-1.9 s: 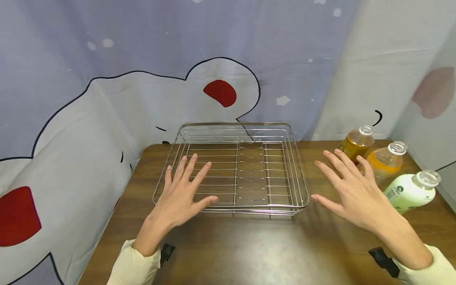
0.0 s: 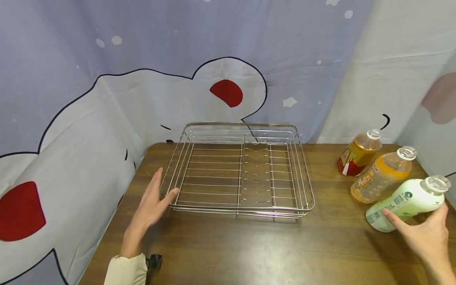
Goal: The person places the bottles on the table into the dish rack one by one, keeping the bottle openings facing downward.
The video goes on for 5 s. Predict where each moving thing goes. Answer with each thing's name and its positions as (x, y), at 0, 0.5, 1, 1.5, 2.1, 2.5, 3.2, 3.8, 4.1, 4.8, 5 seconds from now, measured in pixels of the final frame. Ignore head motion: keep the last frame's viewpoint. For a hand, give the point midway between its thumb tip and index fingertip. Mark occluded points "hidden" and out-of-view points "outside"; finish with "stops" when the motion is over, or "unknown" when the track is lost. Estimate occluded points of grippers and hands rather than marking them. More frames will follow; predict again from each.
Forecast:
green-labeled plastic bottle: (406, 203) (405, 202) (405, 201) (408, 199) (408, 194) (396, 184) (358, 168) (335, 158) (331, 154) (307, 153) (298, 154)
left hand: (168, 177) (170, 178) (170, 180) (170, 179) (170, 179) (170, 179) (170, 181) (170, 181) (166, 176) (182, 159) (189, 157)
right hand: (405, 200) (380, 207) (382, 211) (388, 211) (385, 207) (379, 198) (352, 184) (335, 170) (331, 166) (312, 161) (307, 161)

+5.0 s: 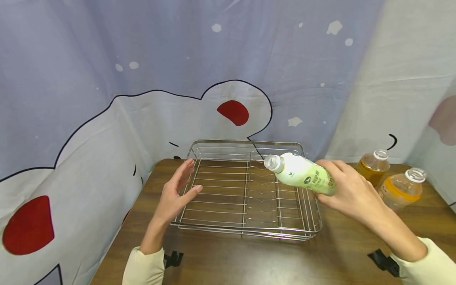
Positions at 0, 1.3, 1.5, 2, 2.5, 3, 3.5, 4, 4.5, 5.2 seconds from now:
green-labeled plastic bottle: (303, 173) (282, 190) (281, 192) (279, 194) (277, 195) (278, 191) (282, 190) (287, 182) (289, 177) (291, 181)
left hand: (196, 172) (238, 171) (244, 175) (252, 178) (257, 180) (259, 185) (262, 191) (252, 186) stops
right hand: (312, 179) (296, 188) (295, 189) (295, 190) (294, 190) (295, 187) (297, 186) (308, 179) (319, 173) (318, 171)

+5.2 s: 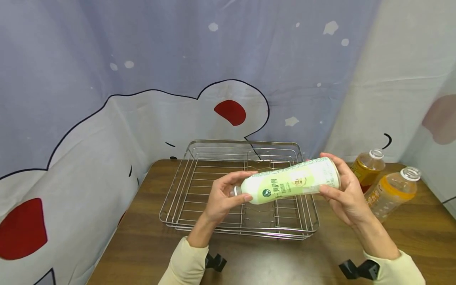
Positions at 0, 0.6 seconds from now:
green-labeled plastic bottle: (289, 180) (296, 172)
left hand: (250, 185) (227, 176)
right hand: (316, 171) (323, 162)

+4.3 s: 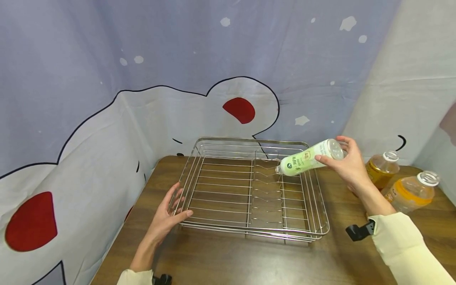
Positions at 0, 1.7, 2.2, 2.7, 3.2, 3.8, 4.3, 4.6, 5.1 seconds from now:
right hand: (324, 146) (362, 132) unknown

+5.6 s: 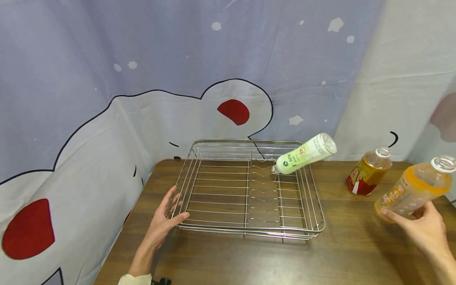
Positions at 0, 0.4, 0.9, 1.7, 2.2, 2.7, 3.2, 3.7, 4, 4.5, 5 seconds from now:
clear bottle with orange label: (414, 190) (416, 182) (404, 169) (368, 166) (346, 161) (319, 161) (305, 164) (301, 166) (298, 167) (292, 173) (285, 179)
right hand: (387, 200) (391, 197) (390, 190) (370, 177) (350, 170) (335, 166) (325, 166) (321, 167) (319, 168) (314, 172) (309, 177)

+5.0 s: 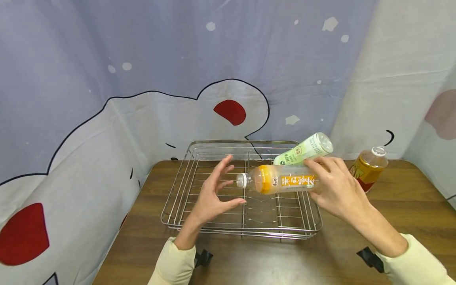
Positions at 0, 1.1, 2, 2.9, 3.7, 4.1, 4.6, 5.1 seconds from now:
clear bottle with orange label: (281, 179) (274, 188) (275, 188) (286, 184) (293, 189) (292, 189) (311, 181) (336, 174)
left hand: (236, 178) (247, 189) (246, 193) (244, 191) (250, 195) (248, 191) (217, 178) (180, 180)
right hand: (306, 176) (296, 182) (299, 183) (321, 181) (315, 182) (318, 181) (335, 177) (360, 169)

